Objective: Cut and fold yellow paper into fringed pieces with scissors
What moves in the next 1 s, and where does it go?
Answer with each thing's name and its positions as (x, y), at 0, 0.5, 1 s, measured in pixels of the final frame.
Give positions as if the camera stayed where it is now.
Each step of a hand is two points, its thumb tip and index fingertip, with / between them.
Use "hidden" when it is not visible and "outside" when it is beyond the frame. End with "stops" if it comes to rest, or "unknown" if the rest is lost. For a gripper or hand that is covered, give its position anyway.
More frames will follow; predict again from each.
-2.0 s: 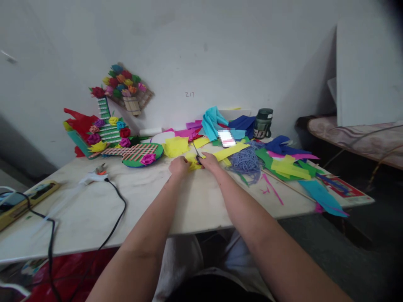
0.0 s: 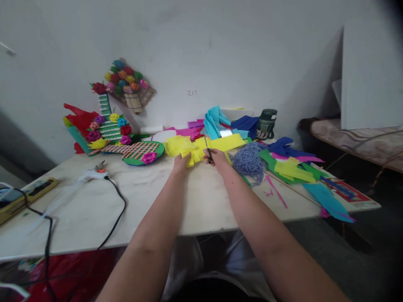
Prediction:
black-handled scissors: (208, 153) (206, 158) (208, 163)
yellow crepe paper strip: (210, 147) (198, 148) (196, 148)
left hand: (193, 153)/(192, 150) (186, 150)/(185, 146) (184, 150)/(182, 146)
right hand: (204, 150)/(204, 151) (204, 156)/(204, 162) (205, 159)/(206, 167)

